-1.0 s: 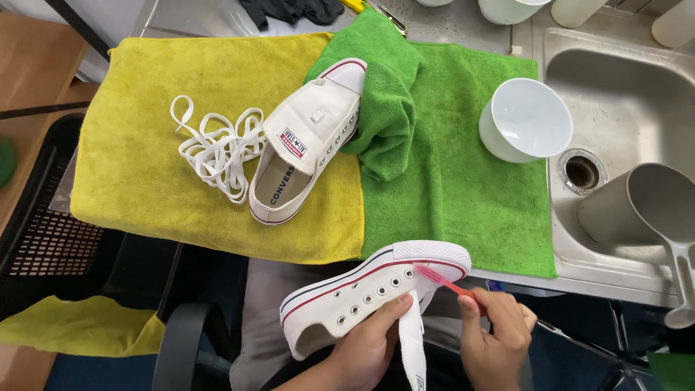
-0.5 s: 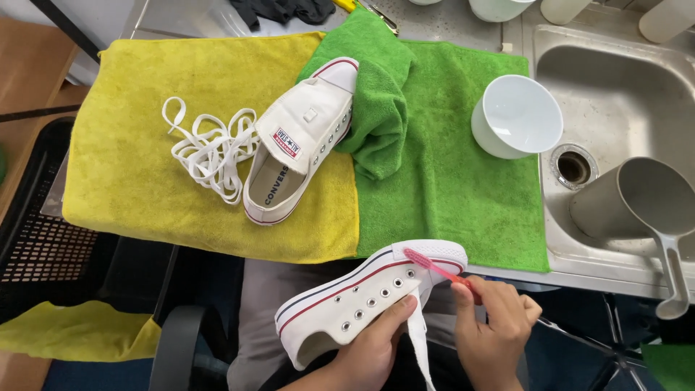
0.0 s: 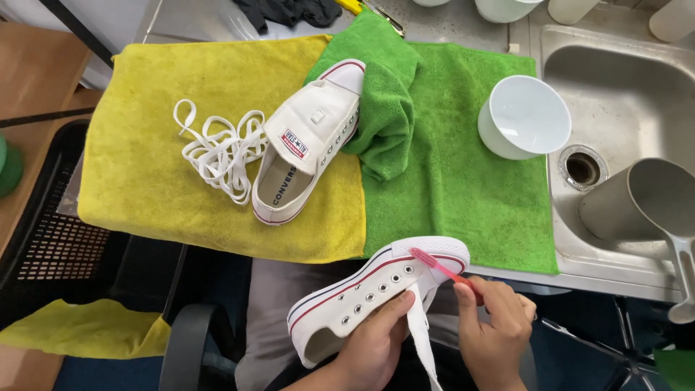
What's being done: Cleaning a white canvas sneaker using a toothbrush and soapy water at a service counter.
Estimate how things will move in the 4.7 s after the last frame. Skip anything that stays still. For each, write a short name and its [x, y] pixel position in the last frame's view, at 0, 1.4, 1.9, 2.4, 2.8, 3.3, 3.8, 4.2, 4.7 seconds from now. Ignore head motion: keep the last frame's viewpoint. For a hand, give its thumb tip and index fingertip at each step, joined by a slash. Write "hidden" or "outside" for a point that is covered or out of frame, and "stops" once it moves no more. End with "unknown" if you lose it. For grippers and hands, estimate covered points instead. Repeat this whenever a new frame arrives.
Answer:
pink toothbrush: [450, 275] [448, 285] [450, 279] [446, 274] [437, 268] [441, 268] [435, 270] [446, 276] [454, 273]
left hand: [412, 292]/[422, 264] [415, 308]/[425, 287] [414, 312]/[423, 297] [409, 315]/[408, 317] [409, 315]/[412, 315] [410, 316]/[410, 317] [410, 316]/[413, 308] [410, 313]/[407, 319] [404, 310]/[412, 313]
right hand: [461, 285]/[462, 283] [461, 295]/[470, 300] [460, 291]/[476, 295] [457, 286]/[469, 288] [454, 279]/[466, 289] [456, 283]/[466, 288] [449, 287]/[460, 289] [459, 293]/[469, 294] [468, 289]/[480, 291]

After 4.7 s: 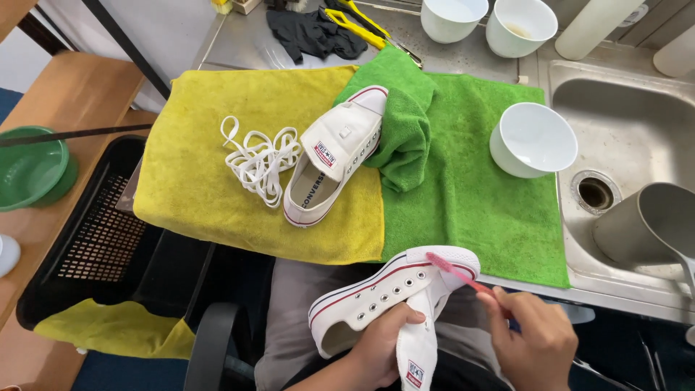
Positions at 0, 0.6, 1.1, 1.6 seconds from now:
white canvas sneaker: [392, 295] [389, 291] [385, 280] [382, 278]
pink toothbrush: [468, 280] [559, 278] [454, 296] [582, 162]
left hand: [420, 316]/[427, 321] [386, 293]/[417, 293] [366, 276]/[403, 264] [369, 277]/[399, 275]
right hand: [482, 295]/[494, 299] [561, 291]/[565, 290] [461, 309]/[466, 305] [606, 184]/[606, 180]

